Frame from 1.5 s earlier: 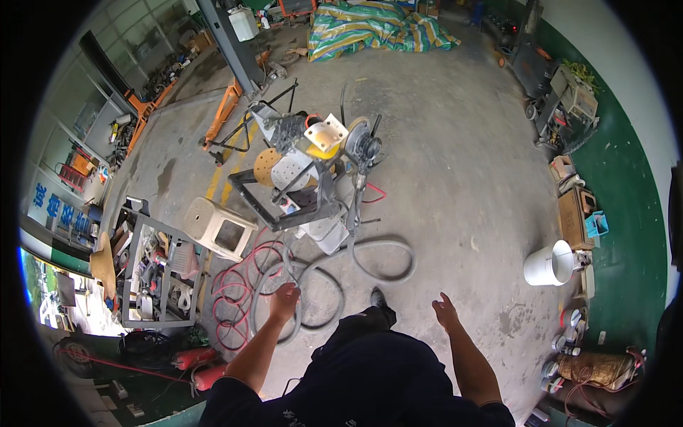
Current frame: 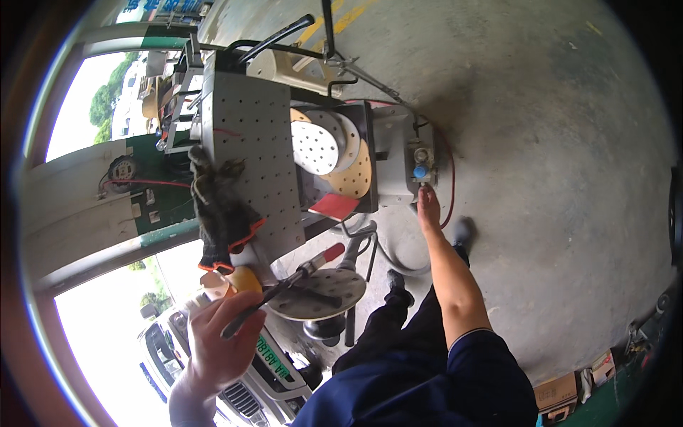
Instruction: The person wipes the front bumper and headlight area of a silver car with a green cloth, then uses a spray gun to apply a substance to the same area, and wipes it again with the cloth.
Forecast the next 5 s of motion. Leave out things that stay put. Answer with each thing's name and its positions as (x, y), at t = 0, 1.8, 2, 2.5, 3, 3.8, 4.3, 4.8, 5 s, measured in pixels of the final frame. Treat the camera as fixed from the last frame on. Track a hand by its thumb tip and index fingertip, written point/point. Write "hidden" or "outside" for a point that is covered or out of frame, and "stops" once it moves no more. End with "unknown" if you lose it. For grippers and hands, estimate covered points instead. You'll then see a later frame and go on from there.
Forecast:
air blow gun with red trigger: (293, 279) (262, 278) (273, 292) (249, 288) (253, 278) (295, 268) (319, 253) (319, 255) (371, 228)
red air hose: (452, 181) (475, 181) (471, 183) (471, 192) (462, 206) (232, 205) stops
left hand: (258, 320)/(254, 304) (268, 291)/(261, 291) (283, 311)/(272, 310) (260, 302)/(258, 300) (267, 282)/(277, 284) (271, 279)/(287, 283) (365, 333)/(329, 301) (353, 321)/(320, 291) (355, 317)/(325, 288)
right hand: (418, 189)/(419, 184) (523, 214)/(528, 210) (516, 209)/(520, 205) (511, 220)/(514, 216) (490, 235)/(491, 235) (334, 263)/(338, 240) (316, 272)/(317, 240) (312, 247)/(318, 212) (355, 176)/(371, 176)

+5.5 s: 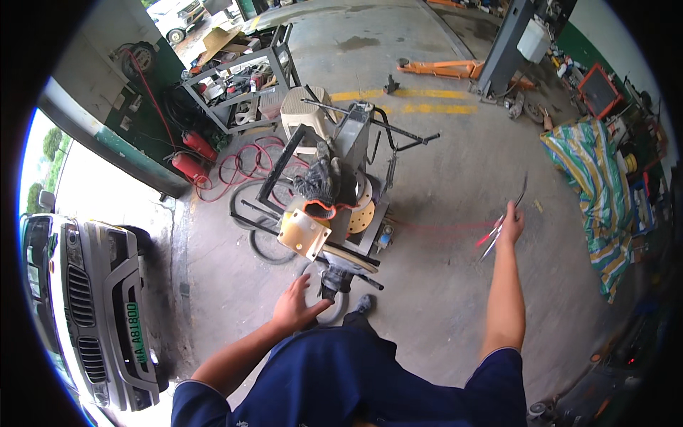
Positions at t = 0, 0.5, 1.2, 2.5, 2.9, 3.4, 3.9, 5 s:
air blow gun with red trigger: (498, 226) (295, 9) (115, 339) (64, 300) (65, 325) (105, 408) outside outside
red air hose: (245, 165) (200, 179) (93, 302) (110, 313) (102, 328) (137, 403) outside outside
left hand: (327, 304)/(307, 276) (274, 339)/(266, 331) (138, 334)/(125, 318) (108, 329)/(103, 318) (99, 340)/(101, 332) (134, 413)/(134, 405) outside outside
right hand: (511, 201)/(511, 211) outside (106, 340)/(116, 339) (49, 275)/(53, 299) (50, 303)/(56, 326) (90, 399)/(103, 414) outside outside

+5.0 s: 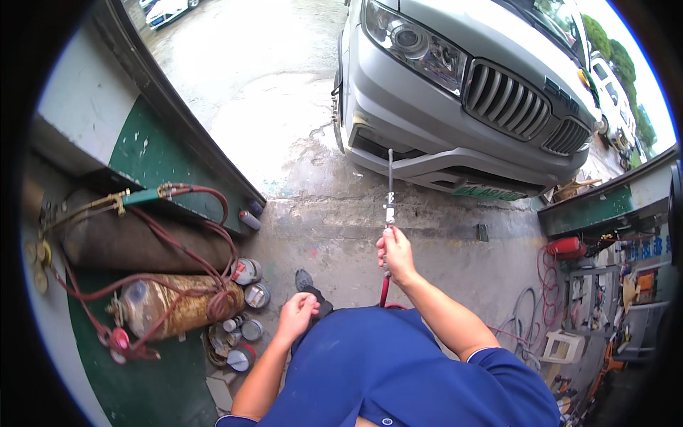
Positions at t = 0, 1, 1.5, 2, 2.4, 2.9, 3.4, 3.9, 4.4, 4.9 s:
air blow gun with red trigger: (390, 208) (335, 173) (296, 171) (336, 150) (351, 133) (382, 77) (376, 89) (344, 183) (333, 186) (329, 195)
red air hose: (385, 294) (429, 248) (393, 235) (390, 230) (390, 222) (400, 220) (398, 212) (398, 248) (395, 248) (400, 255)
left hand: (313, 297)/(315, 298) (319, 180)/(322, 180) (305, 175)/(304, 183) (279, 201)/(279, 204) (249, 216)/(244, 220) (256, 214)/(253, 216) (254, 217)/(250, 221) (257, 218)/(255, 219) (250, 220)/(247, 220) (250, 218)/(248, 219)
right hand: (386, 230)/(381, 232) (332, 193)/(338, 193) (300, 190)/(296, 198) (325, 177)/(326, 181) (340, 163)/(339, 168) (371, 102)/(368, 111) (364, 119)/(363, 127) (332, 206)/(331, 212) (322, 210)/(322, 217) (322, 211)/(322, 222)

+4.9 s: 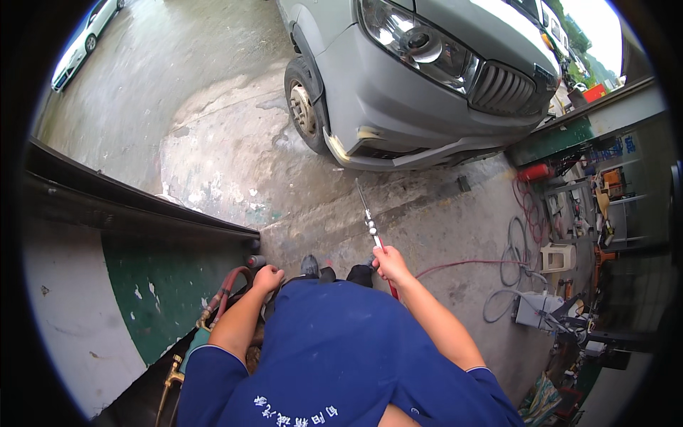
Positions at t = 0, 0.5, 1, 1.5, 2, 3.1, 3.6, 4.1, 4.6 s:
air blow gun with red trigger: (372, 227) (360, 220) (389, 225) (389, 224) (395, 224) (382, 223) (375, 224) (382, 208) (381, 212)
right hand: (375, 247)/(376, 255) (364, 236)/(367, 245) (389, 239)/(388, 248) (388, 238)/(389, 247) (394, 238)/(392, 248) (383, 240)/(384, 248) (377, 242)/(379, 249) (382, 232)/(383, 235) (381, 237)/(380, 242)

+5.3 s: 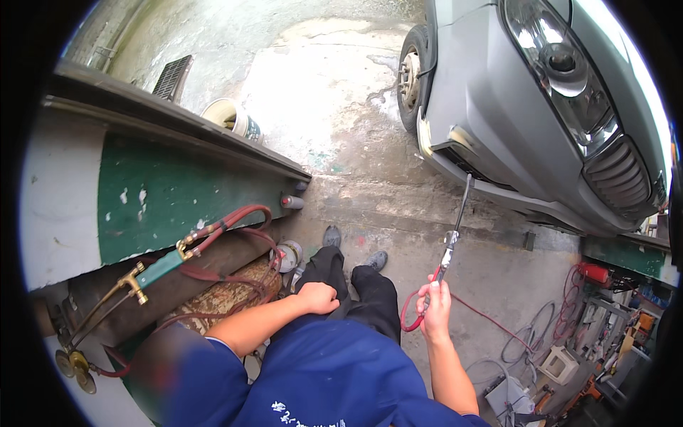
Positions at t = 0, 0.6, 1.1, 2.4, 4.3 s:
air blow gun with red trigger: (450, 246) (440, 228) (434, 212) (446, 178) (443, 211)
red air hose: (482, 315) (465, 267) (441, 260) (402, 230) (398, 248)
left hand: (336, 304)/(329, 303) (376, 216)/(373, 213) (394, 188)/(392, 186) (394, 192)/(395, 187) (397, 192)/(398, 188)
right hand: (436, 282)/(431, 277) (419, 256)/(422, 250) (410, 238)/(411, 232) (424, 208)/(424, 202) (420, 233)/(421, 229)

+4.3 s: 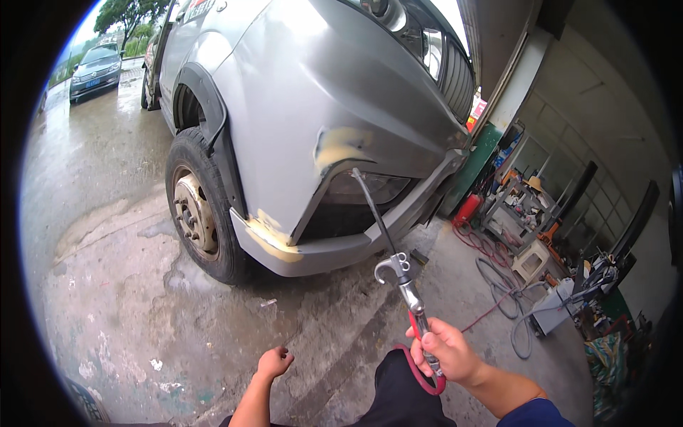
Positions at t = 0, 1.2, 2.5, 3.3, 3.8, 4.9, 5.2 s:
air blow gun with red trigger: (406, 280) (346, 329) (274, 287) (279, 274) (276, 264) (285, 282) (283, 285)
red air hose: (427, 386) (434, 338) (351, 376) (343, 371) (342, 364) (349, 373) (347, 374)
right hand: (425, 334)/(409, 335) (373, 375)/(364, 373) (298, 322)/(297, 329) (299, 313)/(298, 320) (295, 301)/(295, 308) (306, 315)/(303, 323) (304, 318)/(301, 325)

